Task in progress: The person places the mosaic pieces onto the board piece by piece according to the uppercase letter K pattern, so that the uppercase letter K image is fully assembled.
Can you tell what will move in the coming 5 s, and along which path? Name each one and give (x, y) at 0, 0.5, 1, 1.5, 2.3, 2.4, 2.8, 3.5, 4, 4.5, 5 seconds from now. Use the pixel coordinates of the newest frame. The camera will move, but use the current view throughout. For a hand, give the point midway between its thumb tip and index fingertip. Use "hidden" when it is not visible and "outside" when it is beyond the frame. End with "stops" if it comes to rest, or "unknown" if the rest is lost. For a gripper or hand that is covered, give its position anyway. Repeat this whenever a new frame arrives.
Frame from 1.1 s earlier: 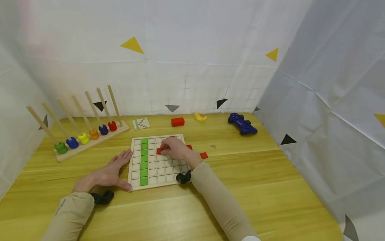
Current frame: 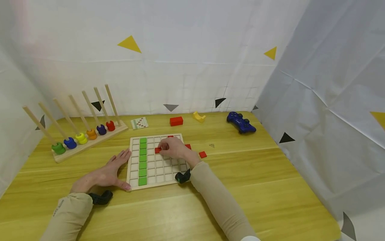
red square mosaic tile: (188, 147) (188, 147) (188, 147) (188, 147) (188, 147) (188, 147) (188, 146) (184, 142) (159, 146) (152, 155) (150, 157)
right hand: (163, 151) (163, 148) (184, 142) (193, 144) (191, 147) (191, 147) (192, 147) (188, 144) (164, 148) (157, 156) (156, 159)

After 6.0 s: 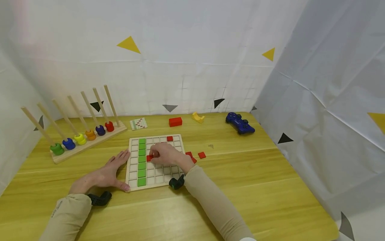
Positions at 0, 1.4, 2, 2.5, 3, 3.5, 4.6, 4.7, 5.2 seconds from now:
red square mosaic tile: (202, 155) (202, 155) (201, 155) (202, 155) (202, 154) (199, 153) (158, 164) stops
right hand: (155, 159) (190, 151) (205, 155) (207, 156) (207, 156) (204, 154) (162, 165) stops

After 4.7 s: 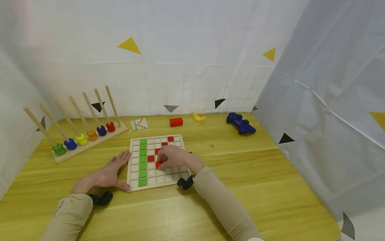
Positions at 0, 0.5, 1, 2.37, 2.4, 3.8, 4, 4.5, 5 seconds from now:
right hand: (163, 166) (163, 165) (164, 166) (179, 154) (181, 154) (194, 155) stops

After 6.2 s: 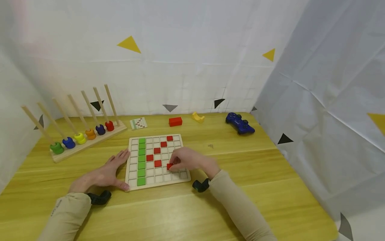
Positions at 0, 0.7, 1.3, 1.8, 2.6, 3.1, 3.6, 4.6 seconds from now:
red square mosaic tile: (193, 161) (193, 161) (193, 161) (193, 161) (193, 160) (193, 160) (188, 160) (175, 176)
right hand: (174, 168) (171, 172) (171, 172) (185, 156) (197, 161) (198, 161) (193, 162) (181, 178)

